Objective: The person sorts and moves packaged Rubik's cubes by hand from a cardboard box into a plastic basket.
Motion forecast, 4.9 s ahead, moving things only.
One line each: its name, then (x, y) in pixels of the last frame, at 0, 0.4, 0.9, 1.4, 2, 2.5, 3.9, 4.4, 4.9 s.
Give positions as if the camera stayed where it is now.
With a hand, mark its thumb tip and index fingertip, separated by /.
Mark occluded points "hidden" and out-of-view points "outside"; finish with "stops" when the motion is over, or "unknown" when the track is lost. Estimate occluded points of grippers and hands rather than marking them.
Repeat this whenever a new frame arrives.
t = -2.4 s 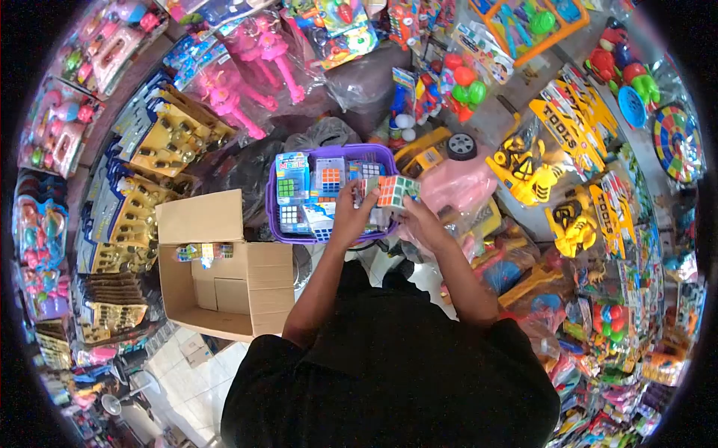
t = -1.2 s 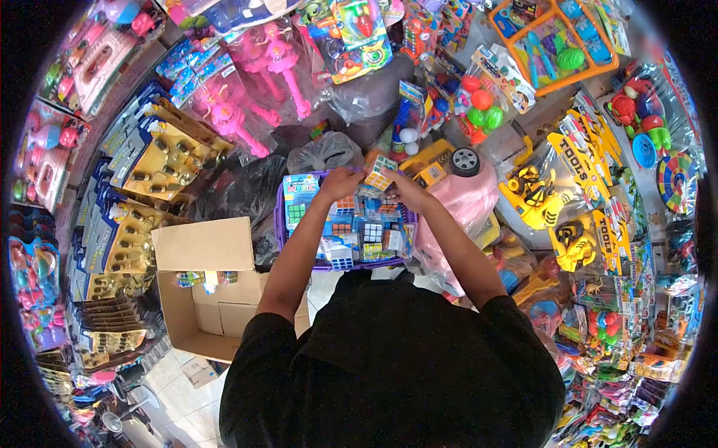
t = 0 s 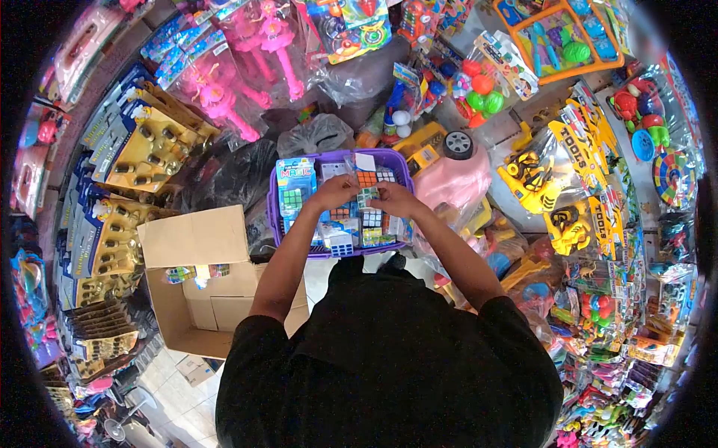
wrapped Rubik's cube with yellow-orange face: (202, 272) (202, 272) (202, 272) (202, 272) (202, 272) (202, 272) (202, 272) (207, 273) (194, 290)
left hand: (357, 189)/(355, 189) (354, 192)/(350, 188) (394, 289)/(396, 283) (345, 336)/(340, 335) (321, 363)/(318, 359) (291, 390)/(294, 387) (195, 305)/(198, 294) (200, 284)/(199, 272) (190, 294)/(189, 291)
right hand: (370, 206)/(372, 190) (386, 197)/(391, 181) (404, 287)/(405, 283) (388, 331)/(385, 332) (361, 349)/(364, 348) (299, 381)/(300, 372) (216, 306)/(224, 296) (211, 281)/(215, 274) (216, 288)/(219, 279)

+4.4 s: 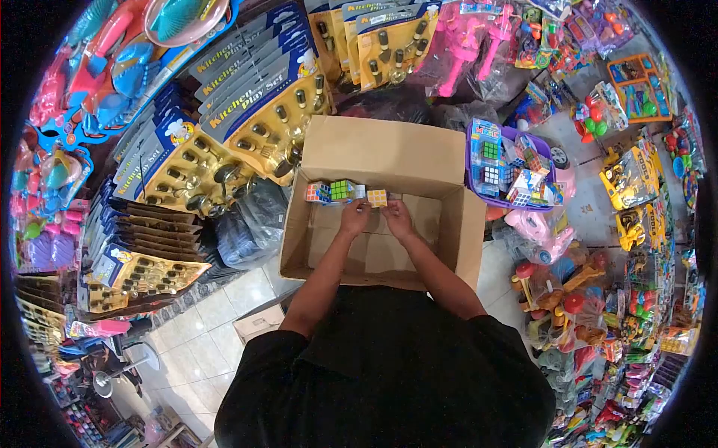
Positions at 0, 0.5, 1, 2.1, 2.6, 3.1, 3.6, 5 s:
wrapped Rubik's cube with yellow-orange face: (377, 198) (357, 213) (339, 226) (314, 229) hidden hidden hidden hidden
wrapped Rubik's cube with pink-red face: (382, 201) (381, 203) (384, 206) (316, 218) (406, 232) (490, 289) (510, 295) (520, 145)
Rubik's cube with bright green face: (340, 190) (340, 190) (340, 190) (347, 189) (443, 236) (531, 314) (541, 317) (550, 137)
left hand: (371, 206)/(366, 195) (354, 215)/(347, 213) (336, 223)/(335, 221) (308, 221)/(311, 215) (411, 237)/(410, 226) (507, 302)/(507, 293) (527, 307)/(524, 295) (542, 133)/(518, 134)
right hand: (381, 207)/(386, 202) (383, 216)/(389, 208) (386, 206)/(389, 211) (349, 190)/(354, 188) (455, 244)/(449, 234) (536, 318)/(533, 309) (543, 320)/(546, 312) (556, 134)/(547, 133)

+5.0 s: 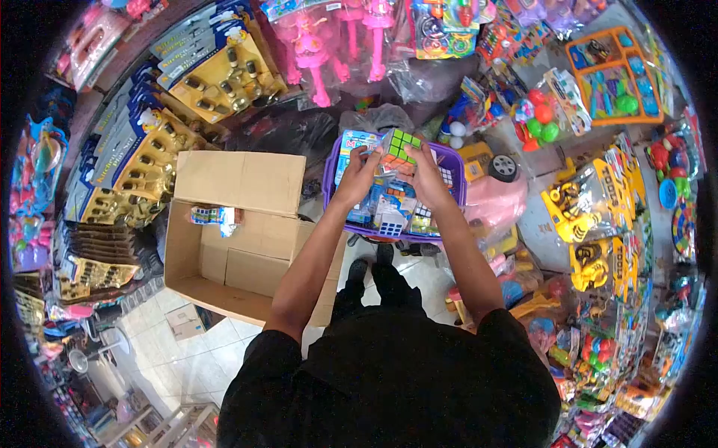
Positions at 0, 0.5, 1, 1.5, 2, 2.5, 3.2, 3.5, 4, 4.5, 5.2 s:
Rubik's cube with bright green face: (402, 151) (396, 150) (392, 140) (394, 144) (396, 146) (396, 146) hidden hidden hidden hidden hidden
left hand: (379, 149)/(365, 151) (381, 146)/(373, 158) (373, 145)/(377, 150) (371, 148)/(365, 143) (358, 218)/(363, 220) (367, 307)/(370, 309) (334, 360)/(336, 356) (334, 377)/(334, 371) (299, 376)/(299, 368) (204, 338)/(208, 335) (212, 233)/(219, 232)
right hand: (409, 147)/(405, 145) (401, 138)/(390, 148) (395, 137)/(399, 138) (390, 146)/(399, 137) (384, 191)/(379, 187) (390, 294)/(393, 289) (372, 321)/(379, 311) (332, 355)/(335, 339) (256, 378)/(252, 365) (194, 308)/(193, 303) (241, 230)/(245, 223)

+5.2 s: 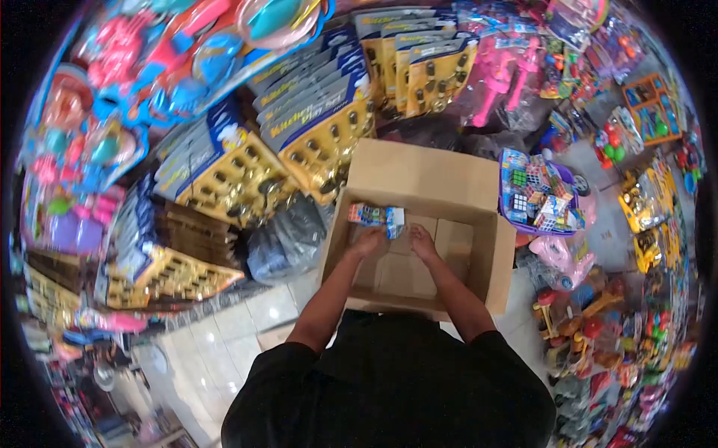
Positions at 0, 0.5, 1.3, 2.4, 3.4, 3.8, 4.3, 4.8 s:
Rubik's cube in blue and white packet: (394, 221) (398, 227) (360, 251) (359, 255) (424, 275) (481, 331) (522, 363) (561, 333)
wrapped Rubik's cube with orange-red face: (358, 213) (358, 213) (357, 213) (353, 238) (436, 269) hidden hidden hidden
green-faced Rubik's cube in printed wrapper: (375, 215) (375, 215) hidden (375, 218) (453, 266) (501, 345) (533, 377) (571, 344)
left hand: (382, 232)/(385, 233) (393, 229)/(390, 227) (349, 241)/(360, 240) (348, 234)/(359, 234) (432, 270)/(426, 255) (491, 344)/(494, 317) (522, 376)/(536, 355) (572, 336)/(572, 326)
right hand: (408, 232)/(408, 226) (403, 224)/(408, 227) (355, 215)/(367, 206) (380, 215)/(390, 214) (466, 279)/(466, 271) (510, 361)/(518, 342) (541, 392)/(543, 373) (582, 353)/(580, 340)

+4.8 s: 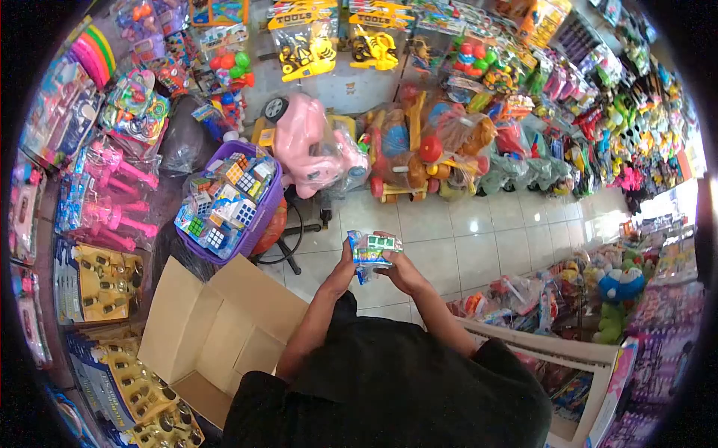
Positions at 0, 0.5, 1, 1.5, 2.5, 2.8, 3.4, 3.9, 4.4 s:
Rubik's cube in blue and white packet: (358, 255) (320, 222) (288, 180) (207, 164) (196, 182) (195, 196) (215, 184) stops
wrapped Rubik's cube with orange-red face: hidden hidden hidden hidden (203, 187) (202, 204) stops
green-faced Rubik's cube in printed wrapper: (378, 249) (326, 199) (283, 156) (193, 140) (184, 173) (182, 183) (204, 147) (222, 150) (223, 156)
left hand: (361, 250)/(359, 235) (317, 209)/(305, 202) (280, 172)/(271, 173) (189, 155)/(194, 165) (183, 184)/(196, 189) (183, 199)/(194, 207) (192, 192)/(192, 199) (187, 201)/(184, 209) (179, 229)/(177, 243)
right hand: (385, 252)/(376, 237) (332, 197)/(323, 197) (290, 150)/(282, 155) (197, 130)/(196, 146) (186, 167)/(196, 179) (182, 179)/(190, 184) (206, 142)/(209, 146) (224, 149)/(225, 140) (224, 142)/(231, 141)

